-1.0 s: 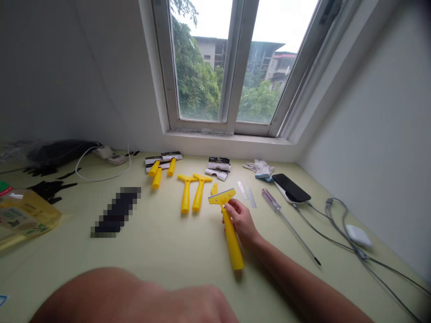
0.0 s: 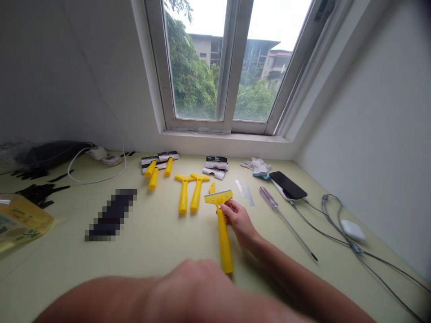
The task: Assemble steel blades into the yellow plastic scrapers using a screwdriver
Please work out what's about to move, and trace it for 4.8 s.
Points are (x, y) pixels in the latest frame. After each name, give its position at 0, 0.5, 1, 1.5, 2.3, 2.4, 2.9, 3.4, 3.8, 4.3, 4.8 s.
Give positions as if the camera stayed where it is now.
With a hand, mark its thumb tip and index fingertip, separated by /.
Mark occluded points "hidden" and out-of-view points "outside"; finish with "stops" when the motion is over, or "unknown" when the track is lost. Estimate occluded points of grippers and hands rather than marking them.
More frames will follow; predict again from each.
yellow plastic scraper: (223, 229) (208, 236) (201, 237) (200, 244) (198, 244) (198, 244) (198, 244) stops
purple-handled screwdriver: (283, 217) (283, 217) (279, 212) (262, 172) (252, 180) (251, 180) (251, 181) (243, 189) (242, 188) (244, 191) (246, 195)
yellow clamp plate: (219, 198) (215, 204) (214, 206) (214, 211) (210, 211) stops
steel scraper blade: (218, 193) (216, 199) (215, 201) (215, 206) (212, 205) (212, 205) (212, 206) (212, 207) stops
left hand: (190, 301)/(222, 251) (220, 220)/(219, 216) (213, 214)/(213, 218) (214, 217)/(212, 220) (213, 212)/(209, 224) stops
right hand: (222, 204)/(221, 207) (222, 207)/(222, 212) (266, 192)/(270, 196) (265, 153)/(269, 154) (250, 165)/(255, 167) (249, 166)/(255, 168) (249, 167)/(255, 169) (238, 187)/(243, 161) (246, 186)/(251, 164) (261, 181)/(258, 173) (263, 183)/(260, 176)

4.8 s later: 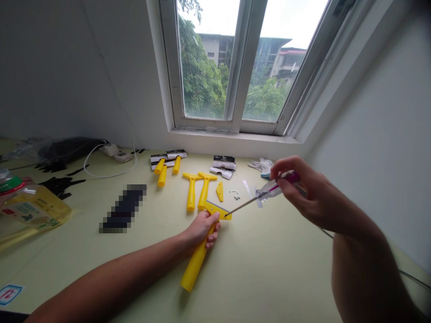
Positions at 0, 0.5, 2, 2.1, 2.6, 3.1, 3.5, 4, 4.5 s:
yellow plastic scraper: (203, 243) (205, 243) (205, 242) (203, 242) (204, 242) (204, 242) (204, 242) (214, 233) (217, 229)
purple-handled screwdriver: (259, 195) (263, 194) (259, 191) (259, 192) (263, 193) (261, 195) (267, 193) (264, 180) (258, 174)
yellow clamp plate: (218, 212) (219, 212) (218, 211) (217, 211) (218, 211) (219, 213) (219, 212) (224, 204) (223, 200)
steel scraper blade: (219, 207) (221, 206) (219, 207) (219, 207) (220, 206) (221, 208) (221, 207) (225, 200) (224, 196)
left hand: (223, 212)/(217, 221) (224, 212)/(217, 222) (220, 211)/(216, 224) (221, 211)/(217, 224) (222, 211)/(217, 223) (224, 211)/(218, 223) (221, 211)/(217, 225) (226, 203)/(229, 219) (225, 197)/(229, 212)
right hand: (278, 183)/(274, 176) (278, 183)/(277, 175) (276, 183)/(269, 169) (275, 183)/(269, 168) (281, 178)/(276, 159) (287, 164)/(291, 147) (278, 168)/(281, 164) (282, 152)/(285, 150) (270, 159)/(269, 141)

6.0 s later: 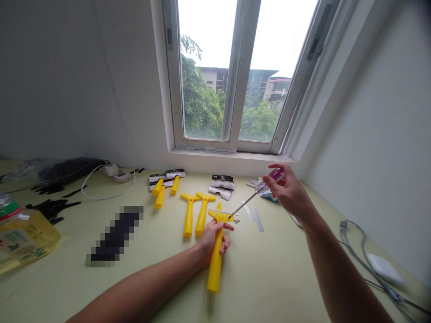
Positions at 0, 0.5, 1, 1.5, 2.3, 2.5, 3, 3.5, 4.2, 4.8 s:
yellow plastic scraper: (218, 246) (214, 254) (214, 256) (214, 257) (214, 258) stops
purple-handled screwdriver: (257, 192) (257, 196) (261, 197) (279, 208) (270, 202) (262, 197) (255, 199) stops
yellow clamp plate: (221, 216) (221, 221) (222, 223) (224, 224) (225, 225) (227, 227) stops
steel scraper blade: (222, 212) (221, 215) (223, 217) (225, 219) (226, 221) (228, 221) (228, 223) (228, 223) (228, 223) (230, 225)
small metal screw: (229, 218) (229, 223) (233, 226) (248, 226) stops
left hand: (225, 221)/(231, 228) (224, 229)/(227, 235) (226, 231)/(226, 240) (228, 231)/(223, 237) (226, 226)/(223, 234) (226, 227)/(223, 234) (226, 227)/(223, 235) (225, 228)/(223, 235) (225, 227)/(222, 234) (229, 229)/(224, 236)
right hand: (265, 179)/(268, 168) (264, 186)/(267, 176) (277, 182)/(275, 169) (269, 184)/(266, 183) (282, 175)/(283, 172) (281, 174)/(281, 175) (271, 177)/(272, 179) (271, 178)/(272, 180) (269, 180)/(271, 181) (263, 185)/(268, 183)

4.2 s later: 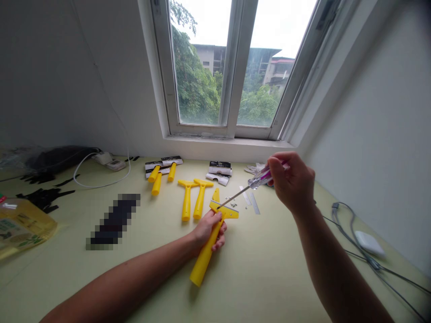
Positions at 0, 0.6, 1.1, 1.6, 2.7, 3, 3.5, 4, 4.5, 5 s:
yellow plastic scraper: (211, 240) (210, 242) (216, 230) (213, 222) (217, 228) (214, 229) stops
purple-handled screwdriver: (253, 184) (253, 186) hidden hidden (246, 176) (239, 182) (245, 174) (243, 177) (243, 175) (239, 177)
yellow clamp plate: (224, 212) (226, 213) (222, 204) (222, 197) (221, 200) (223, 203) (222, 202) (220, 202) (222, 202) (226, 206)
steel scraper blade: (225, 207) (227, 209) (223, 199) (223, 193) (221, 196) (223, 199) (222, 197) (220, 197) (222, 198) (227, 201)
left hand: (223, 211)/(220, 218) (226, 213)/(222, 219) (227, 210)/(221, 207) (224, 199)/(224, 208) (227, 206)/(226, 209) (226, 207)/(226, 213) (225, 208)/(224, 213) (223, 207)/(222, 211) (224, 209)/(222, 215) (226, 212)/(226, 220)
right hand: (269, 163)/(270, 164) (262, 168)/(267, 166) unknown

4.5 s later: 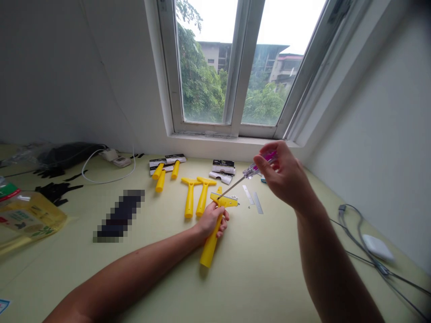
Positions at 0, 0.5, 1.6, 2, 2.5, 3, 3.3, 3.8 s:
yellow clamp plate: (225, 201) (229, 204) (234, 208) (235, 208) (235, 210) (236, 210) (236, 209) (241, 211)
steel scraper blade: (226, 196) (230, 200) (236, 203) (236, 204) (237, 205) (237, 207) (237, 206) (242, 207)
left hand: (227, 207)/(225, 214) (229, 211)/(229, 219) (233, 212)/(233, 224) (233, 212)/(234, 225) (235, 214)/(234, 226) (235, 215)/(234, 224) (235, 215)/(234, 226) (238, 211)/(240, 227)
right hand: (257, 161)/(261, 153) (253, 160)/(250, 148) (254, 161)/(254, 152) (254, 161)/(258, 152) (256, 161)/(257, 145) (258, 160)/(258, 144) (261, 161)/(255, 147) (263, 156)/(262, 145)

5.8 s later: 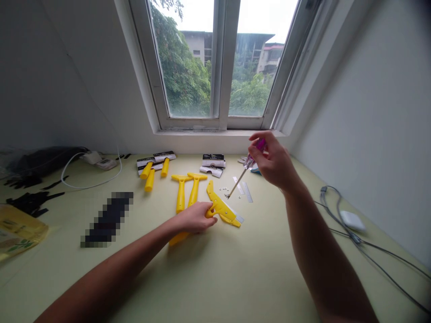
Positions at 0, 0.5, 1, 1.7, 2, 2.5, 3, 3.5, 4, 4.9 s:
yellow plastic scraper: (201, 224) (200, 226) (200, 227) (216, 232) (216, 238) stops
purple-handled screwdriver: (246, 167) (249, 166) (249, 167) (250, 166) (250, 166) (249, 165) (253, 163) (271, 164) (262, 197) (255, 198)
left hand: (217, 219)/(209, 218) (219, 224)/(209, 225) (218, 224)/(209, 225) (222, 241)/(218, 236) (224, 235)/(222, 234) (227, 194)/(227, 192) (225, 195)/(227, 195) (214, 203)/(216, 206) (213, 209)/(214, 210) (213, 212)/(215, 214)
right hand: (251, 149)/(250, 141) (255, 147)/(257, 143) (256, 147)/(257, 144) (257, 146)/(258, 142) (256, 146)/(257, 142) (257, 146)/(257, 142) (261, 143)/(262, 139) (267, 144)/(268, 134) (231, 194)/(226, 192) (226, 194)/(224, 194)

